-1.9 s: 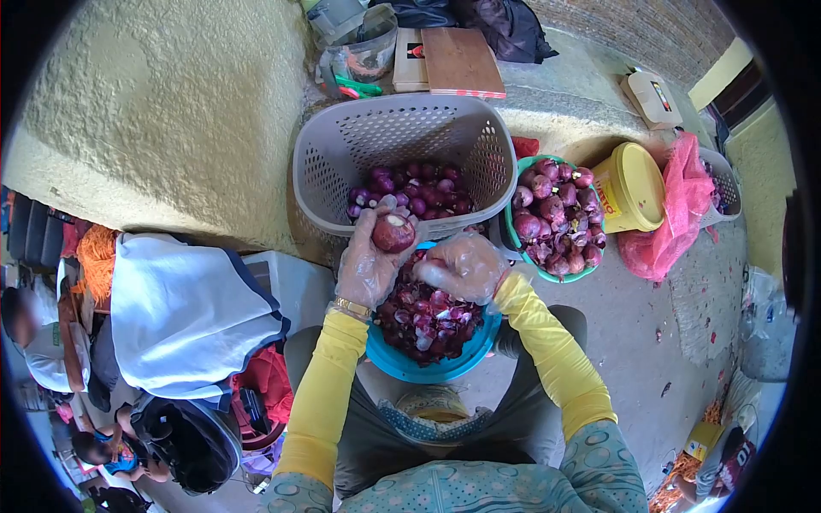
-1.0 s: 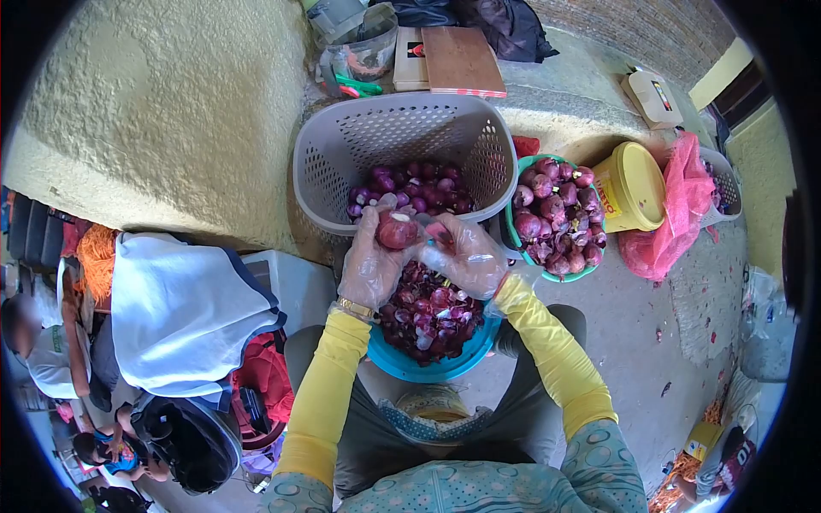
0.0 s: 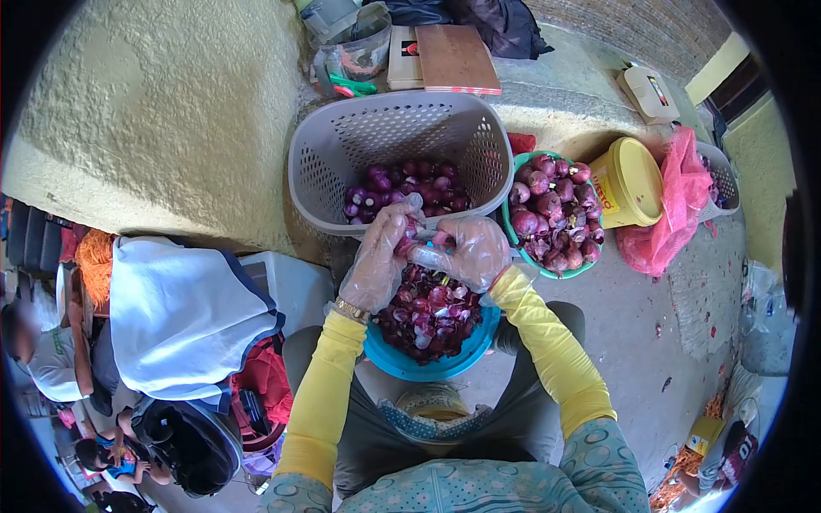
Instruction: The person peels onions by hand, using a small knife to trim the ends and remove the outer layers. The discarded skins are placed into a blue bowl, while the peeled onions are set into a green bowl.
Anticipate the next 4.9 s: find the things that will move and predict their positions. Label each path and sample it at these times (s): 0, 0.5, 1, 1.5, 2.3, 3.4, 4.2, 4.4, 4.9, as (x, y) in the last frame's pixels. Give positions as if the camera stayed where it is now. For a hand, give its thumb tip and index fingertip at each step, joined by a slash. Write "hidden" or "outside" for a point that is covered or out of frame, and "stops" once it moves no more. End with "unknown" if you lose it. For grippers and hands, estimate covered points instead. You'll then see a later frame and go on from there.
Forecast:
red onion: (405, 237) (408, 236) (381, 233) (391, 236) (383, 216) (374, 226) stops
small paring knife: (428, 237) (430, 249) (430, 238) (430, 227) (419, 221) (401, 232) stops
left hand: (397, 214)/(414, 209) (393, 213)/(413, 208) (349, 205)/(384, 208) (357, 209)/(393, 207) (355, 207)/(373, 198) (341, 220)/(364, 198) (354, 226)/(365, 202) (341, 225)/(357, 204) (329, 222)/(367, 207)
right hand: (415, 260)/(440, 242) (415, 264)/(436, 257) (420, 299)/(445, 280) (418, 251)/(440, 240) (436, 218)/(436, 256) (413, 249)/(393, 226) (409, 247)/(391, 224) (406, 249)/(389, 227) (400, 255)/(390, 220)

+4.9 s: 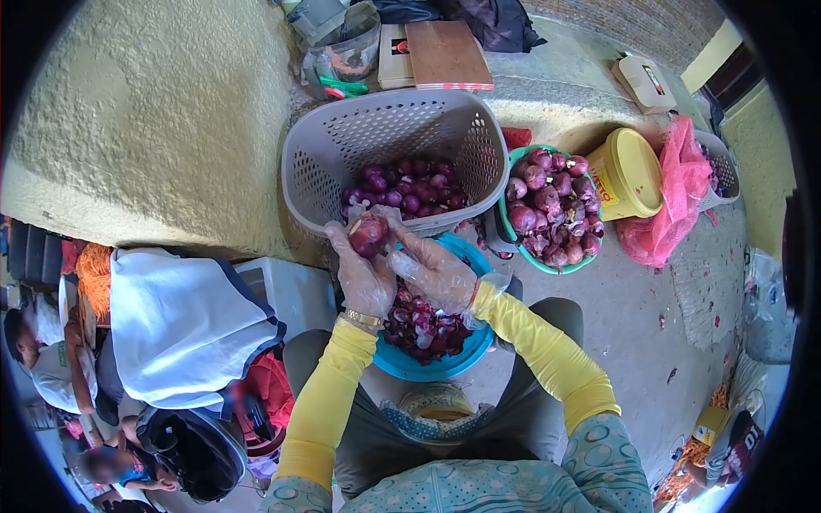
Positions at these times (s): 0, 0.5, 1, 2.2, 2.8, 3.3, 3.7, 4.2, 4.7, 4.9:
red onion: (368, 235) (379, 229) (376, 234) (377, 233) (399, 244) (404, 248) (403, 251) (404, 253) (404, 267) (404, 272)
small paring knife: (394, 239) (406, 238) (401, 239) (417, 231) (429, 249) (431, 250) (430, 250) (432, 253) (431, 259) (432, 264)
left hand: (322, 227)/(360, 210) (341, 219)/(380, 206) (333, 223)/(381, 211) (333, 214)/(380, 210) (376, 214)/(408, 219) (390, 218)/(417, 228) (395, 222)/(420, 228) (398, 225)/(420, 230) (393, 229)/(417, 246) (400, 237)/(418, 256)
right hand: (393, 258)/(383, 222) (399, 255)/(397, 214) (401, 261)/(393, 212) (425, 242)/(414, 209) (412, 276)/(430, 240) (414, 274)/(419, 234) (415, 270)/(420, 247) (417, 275)/(429, 243) (420, 286)/(438, 254) (420, 294)/(435, 260)

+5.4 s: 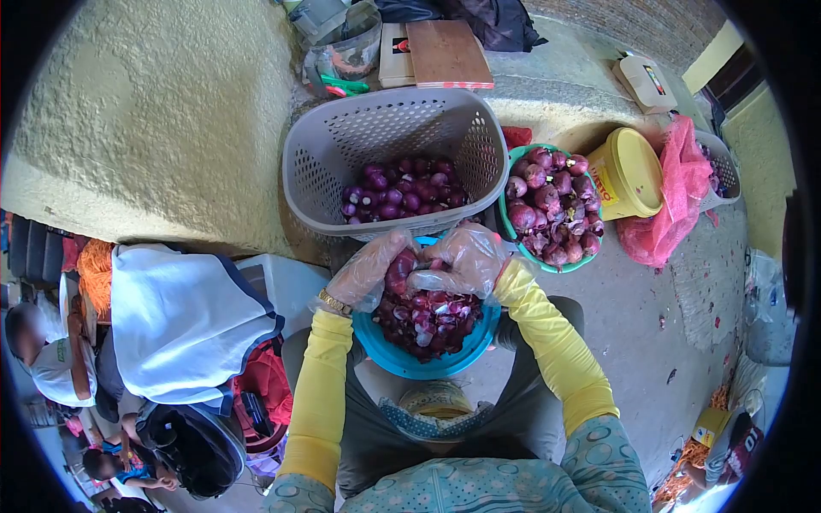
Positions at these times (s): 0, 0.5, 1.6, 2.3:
red onion: (402, 269) (402, 262) (395, 251) (397, 245)
left hand: (401, 232)/(418, 259) (395, 228)/(416, 249) (374, 205)/(406, 237) (384, 211)/(405, 226)
right hand: (415, 287)/(429, 264) (416, 293)/(435, 274) (411, 291)/(423, 270) (426, 259)/(439, 271)

